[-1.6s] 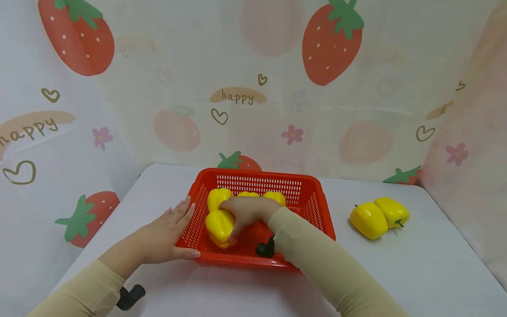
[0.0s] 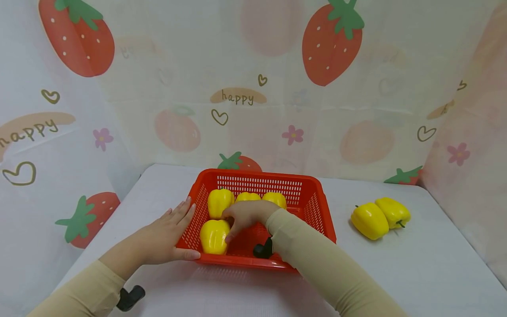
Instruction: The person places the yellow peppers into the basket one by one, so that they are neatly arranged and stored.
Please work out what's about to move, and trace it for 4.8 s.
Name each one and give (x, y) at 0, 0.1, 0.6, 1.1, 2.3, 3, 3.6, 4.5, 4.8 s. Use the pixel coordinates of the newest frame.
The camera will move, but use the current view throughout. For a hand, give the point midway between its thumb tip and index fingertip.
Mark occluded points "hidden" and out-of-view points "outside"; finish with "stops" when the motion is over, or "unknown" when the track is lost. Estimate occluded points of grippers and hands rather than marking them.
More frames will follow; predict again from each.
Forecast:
right hand: (223, 229) (223, 229) (221, 227) (222, 223) (245, 205) (293, 192) (339, 191) (366, 203) (365, 206)

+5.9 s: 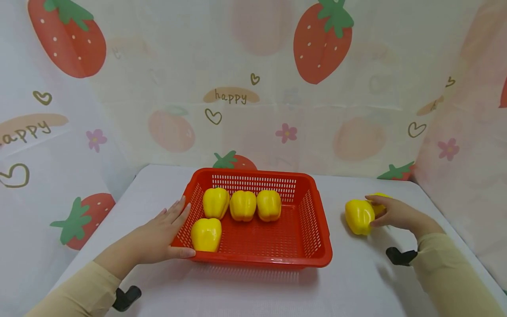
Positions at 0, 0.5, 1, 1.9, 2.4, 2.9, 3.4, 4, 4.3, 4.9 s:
yellow bell pepper: (360, 217) (358, 219) (356, 220) (355, 222) (356, 218) (359, 206) (357, 194) (334, 182) (322, 179) (286, 185)
right hand: (355, 207) (351, 211) (349, 212) (347, 215) (350, 212) (352, 202) (350, 192) (330, 180) (320, 178) (287, 182)

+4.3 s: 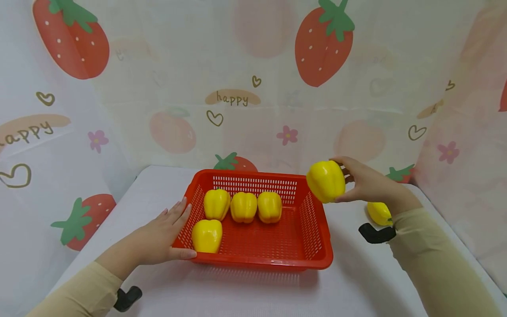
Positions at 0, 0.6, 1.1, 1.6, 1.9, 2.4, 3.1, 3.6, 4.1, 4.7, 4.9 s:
yellow bell pepper: (326, 181) (291, 186) (270, 194) (256, 202) (251, 207) (246, 214) (241, 226) (239, 231) (240, 235) (246, 241) (246, 240)
right hand: (320, 180) (288, 184) (269, 190) (255, 197) (251, 201) (244, 208) (241, 220) (239, 225) (239, 227) (244, 233) (244, 232)

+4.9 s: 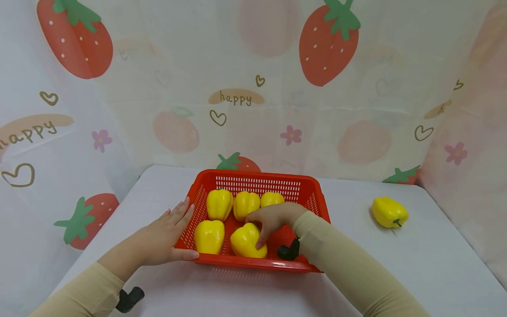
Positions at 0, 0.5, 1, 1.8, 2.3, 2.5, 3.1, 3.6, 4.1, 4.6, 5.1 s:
yellow bell pepper: (249, 241) (248, 241) (244, 240) (238, 240) stops
right hand: (247, 233) (246, 231) (246, 230) (246, 230) (247, 228) (247, 226) (249, 215) (261, 201) (284, 191) (319, 182) (352, 186)

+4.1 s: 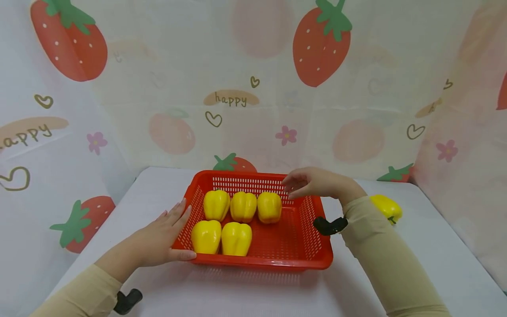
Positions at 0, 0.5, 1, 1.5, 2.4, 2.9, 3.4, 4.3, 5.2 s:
yellow bell pepper: (386, 209) (386, 209) (386, 209) (386, 209) (386, 209) (384, 209) (383, 208) (382, 208) (373, 208)
right hand: (280, 190) (315, 181) (347, 185) (372, 193) (381, 203) (376, 207) (376, 208) (376, 204) (365, 202)

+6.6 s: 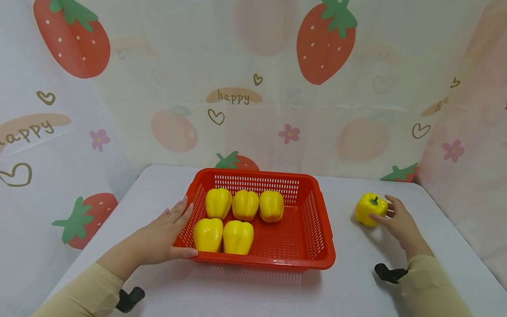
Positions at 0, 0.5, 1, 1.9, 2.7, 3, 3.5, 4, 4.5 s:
yellow bell pepper: (370, 210) (370, 209) (371, 197) (340, 175) (295, 182) (278, 193) (270, 203) (268, 214) (268, 221)
right hand: (365, 200) (363, 201) (364, 191) (335, 170) (292, 177) (276, 185) (269, 194) (266, 203) (265, 209)

